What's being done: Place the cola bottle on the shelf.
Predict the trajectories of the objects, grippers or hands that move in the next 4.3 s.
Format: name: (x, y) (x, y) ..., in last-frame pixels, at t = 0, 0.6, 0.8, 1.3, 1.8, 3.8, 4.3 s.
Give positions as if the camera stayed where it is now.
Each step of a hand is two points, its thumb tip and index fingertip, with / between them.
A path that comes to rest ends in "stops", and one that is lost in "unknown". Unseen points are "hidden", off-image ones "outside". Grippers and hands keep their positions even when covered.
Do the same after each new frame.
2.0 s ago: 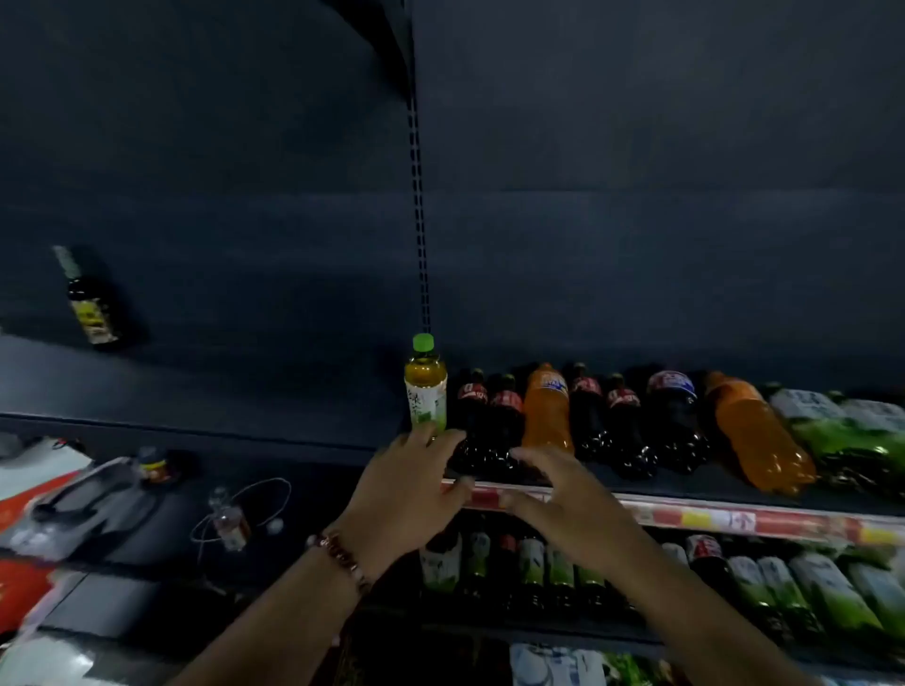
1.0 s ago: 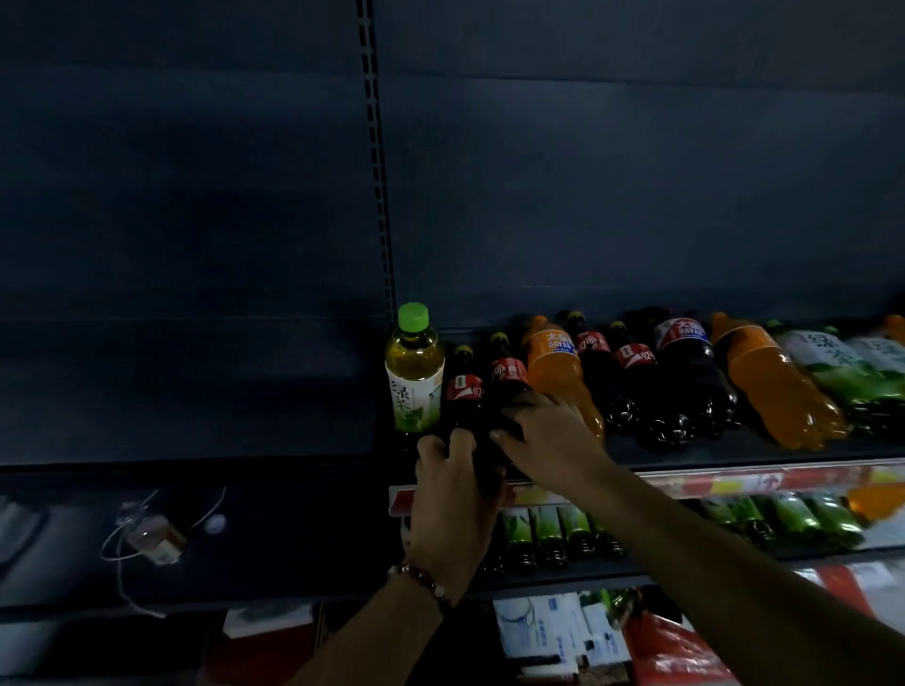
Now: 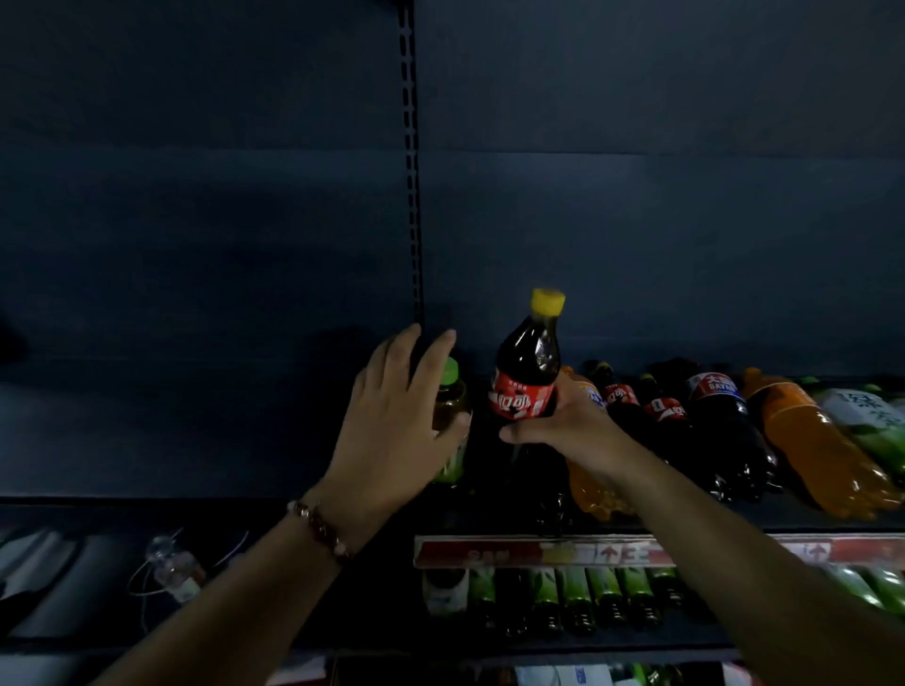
small cola bottle with yellow cap: (523, 396) (499, 425) (500, 427) (500, 419) stops
small cola bottle with yellow cap: (537, 438) (537, 438) (537, 438) (537, 438) (547, 461) (562, 423) (562, 423)
left hand: (466, 409)/(445, 325) (462, 415)/(447, 333) (485, 411)/(459, 313) (517, 420)/(525, 320) (519, 420)/(522, 320) (570, 421)/(581, 319) (556, 429)/(570, 330)
right hand: (503, 441)/(506, 382) (496, 476)/(493, 402) (499, 473)/(502, 393) (506, 500)/(559, 478) (553, 478)/(553, 480) (556, 465)/(577, 465) (563, 494)/(575, 478)

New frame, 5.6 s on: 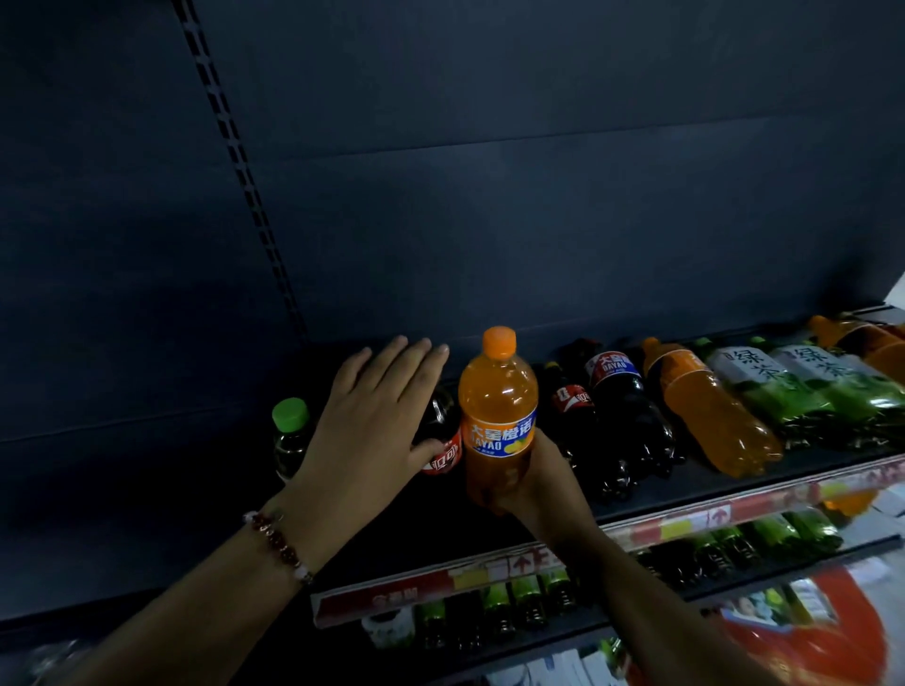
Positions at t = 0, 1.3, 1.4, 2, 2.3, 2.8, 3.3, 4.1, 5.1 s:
small cola bottle with yellow cap: hidden (531, 414) (533, 419) (560, 387) (564, 393) (561, 419) (575, 406) stops
small cola bottle with yellow cap: (583, 424) (583, 424) (583, 424) (583, 424) (583, 424) (583, 424) (583, 424) (600, 421) (625, 391)
left hand: (435, 453)/(428, 351) (532, 423)/(501, 322) (532, 425)/(502, 323) (535, 425)/(504, 322) (531, 421)/(504, 322) (526, 429)/(502, 326) (592, 421)/(570, 316) (578, 416)/(560, 323) (578, 419)/(562, 326)
right hand: (474, 497)/(491, 441) (519, 441)/(519, 417) (528, 442)/(524, 421) (561, 459)/(537, 425) (544, 458)/(548, 401) (535, 458)/(559, 400) (598, 487)/(597, 445) (608, 450)/(614, 457) (596, 458)/(601, 420)

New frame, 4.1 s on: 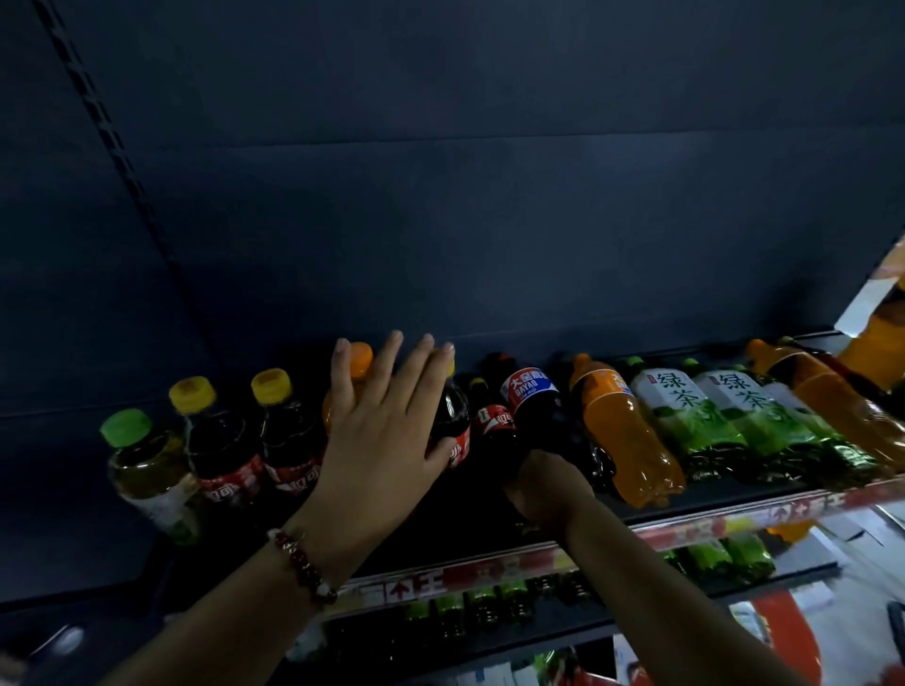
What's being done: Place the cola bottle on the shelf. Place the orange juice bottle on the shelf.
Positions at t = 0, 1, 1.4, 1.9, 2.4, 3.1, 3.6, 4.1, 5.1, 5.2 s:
small cola bottle with yellow cap: (501, 441) (507, 415) (499, 433) (503, 422) (508, 412) stops
large cola bottle with red cap: (546, 417) (546, 417) (546, 417) (546, 409) (566, 427) (602, 397) (594, 404) stops
large orange drink bottle: (622, 431) (622, 431) (622, 431) (622, 431) (622, 431) (622, 431) (622, 431) (616, 410) (611, 448) (613, 450)
left hand: (450, 440)/(432, 341) (450, 444)/(434, 344) (452, 444)/(434, 346) (547, 406)/(534, 318) (589, 442)/(569, 388) (661, 443)/(575, 388) (618, 432)/(548, 378) (650, 442)/(654, 369) (613, 405)/(587, 309) (611, 407)/(588, 308)
right hand: (505, 473)/(516, 480) (482, 483)/(491, 443) (476, 488)/(479, 455) (534, 415)/(559, 405) (541, 439)/(553, 439) (601, 465)/(604, 433) (600, 426)/(572, 416) (622, 430)/(654, 398) (603, 449)/(617, 480) (611, 434)/(614, 471)

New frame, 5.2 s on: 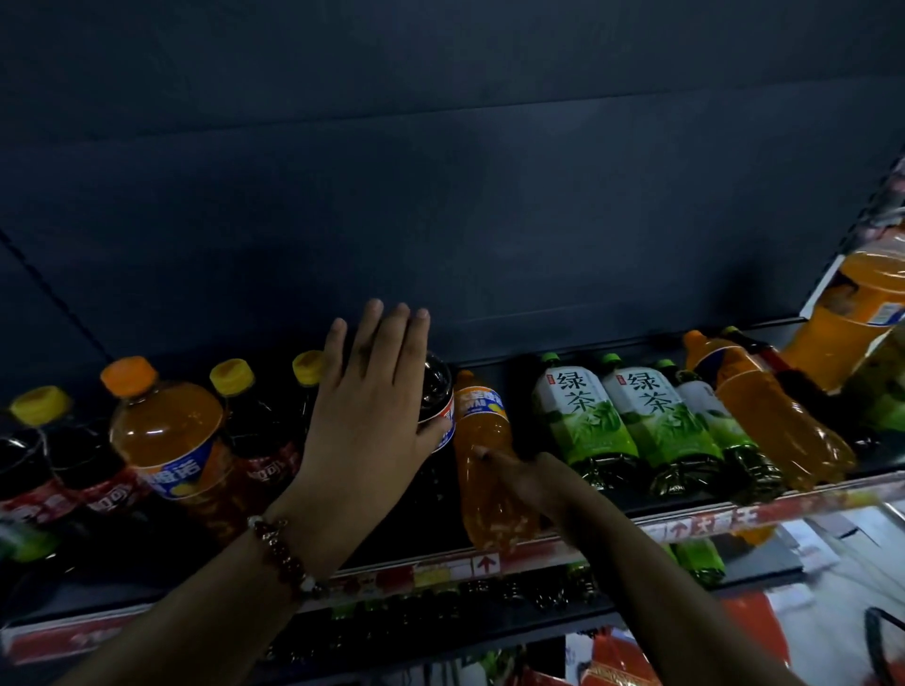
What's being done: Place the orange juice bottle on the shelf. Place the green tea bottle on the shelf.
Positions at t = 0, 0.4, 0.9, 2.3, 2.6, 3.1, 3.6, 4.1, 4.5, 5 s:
large orange drink bottle: (489, 460) (494, 406) (495, 414) (488, 396) stops
large green tea bottle: (584, 423) (584, 423) (584, 423) (584, 423) (584, 423) (549, 434) (558, 436) (563, 401) (566, 434) (581, 416)
left hand: (443, 421)/(407, 310) (444, 426)/(405, 312) (440, 433)/(403, 320) (451, 546)/(449, 438) (517, 511)/(504, 415) (527, 497)/(501, 409) (534, 447)/(512, 361) (507, 400)/(482, 304) (511, 401)/(481, 305) (577, 411)/(565, 330)
right hand: (470, 445)/(484, 483) (477, 457)/(494, 434) (480, 489)/(505, 427) (541, 499)/(562, 426) (552, 440)/(607, 393) (534, 457)/(578, 383) (534, 448)/(577, 415) (546, 437)/(586, 392) (541, 495)/(594, 433) (586, 456)/(627, 391)

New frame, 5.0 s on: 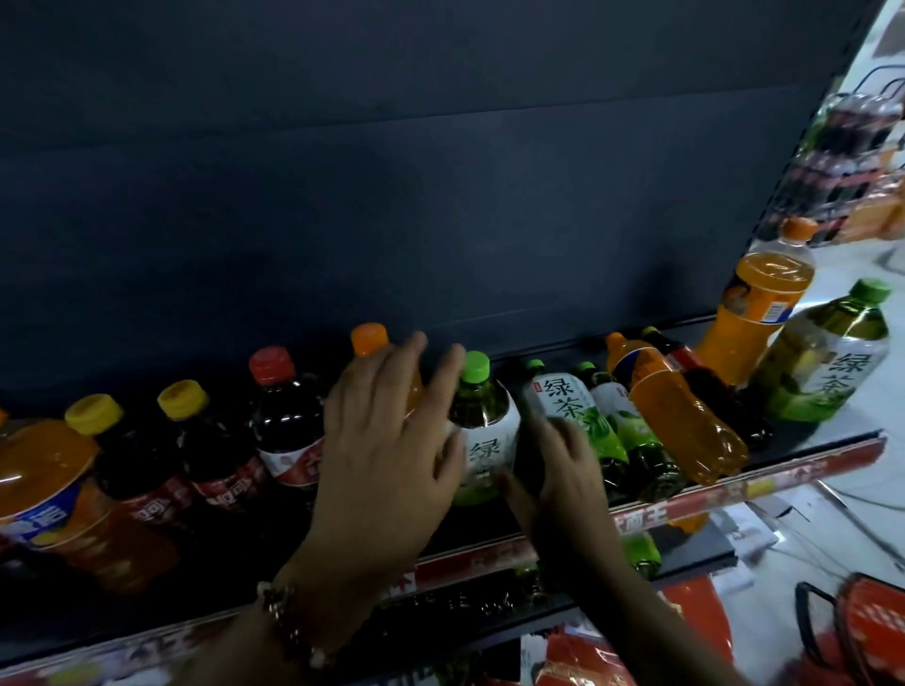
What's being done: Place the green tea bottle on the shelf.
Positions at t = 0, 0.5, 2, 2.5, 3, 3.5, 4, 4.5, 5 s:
large green tea bottle: (573, 420) (562, 415) (555, 406) stops
small green tea bottle: (629, 430) (629, 430) (629, 430) (611, 424) (649, 407) (642, 392) (637, 400) stops
large orange drink bottle: (676, 407) (676, 407) (676, 407) (676, 407) (676, 407) (676, 407) (687, 397) (673, 399) (741, 333)
left hand: (461, 427)/(444, 347) (501, 447)/(497, 373) (570, 414)/(530, 347) (629, 438)/(602, 413) (688, 440)/(653, 402) (678, 473)/(645, 407) (703, 464)/(689, 400) (665, 376)/(649, 313) (747, 266)/(667, 269)
right hand: (490, 468)/(531, 400) (539, 442)/(598, 396) (570, 441)/(574, 394) (599, 452)/(617, 446) (684, 451)/(672, 396) (636, 369)/(622, 348) (679, 398)/(694, 372) (660, 422)/(683, 415) (702, 393)/(715, 357)

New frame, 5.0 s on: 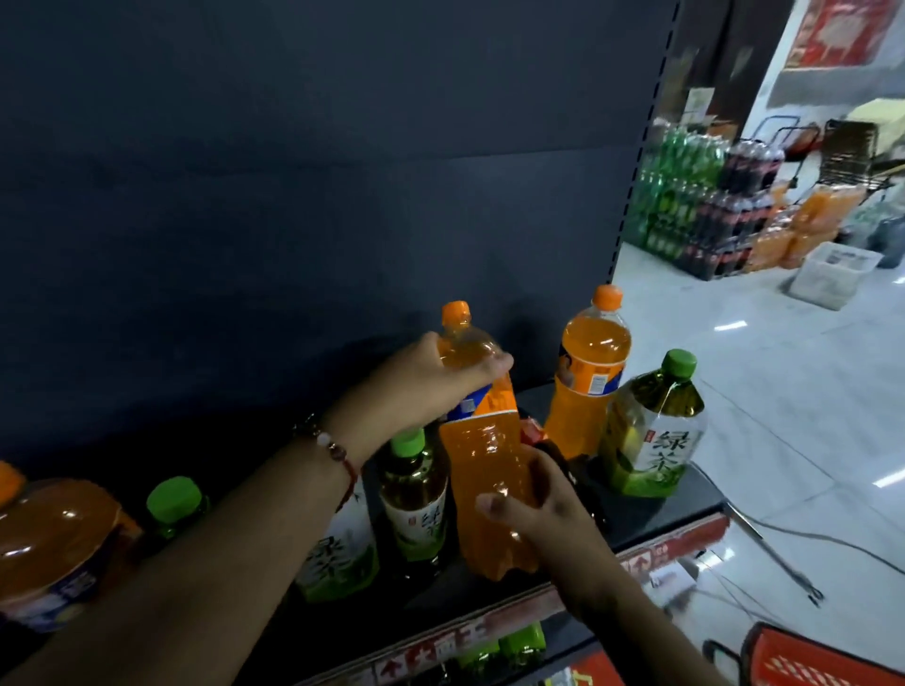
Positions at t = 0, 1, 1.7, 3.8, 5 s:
small cola bottle with yellow cap: (544, 450) (544, 450) (520, 456) (538, 439) (561, 411)
left hand: (515, 354)/(464, 345) (519, 435)/(492, 303) (510, 450)/(515, 351) (590, 467)/(585, 371) outside/(495, 659)
right hand: (480, 501)/(505, 451) (470, 511)/(487, 445) (523, 487)/(530, 442) (520, 514)/(516, 459) outside/(533, 657)

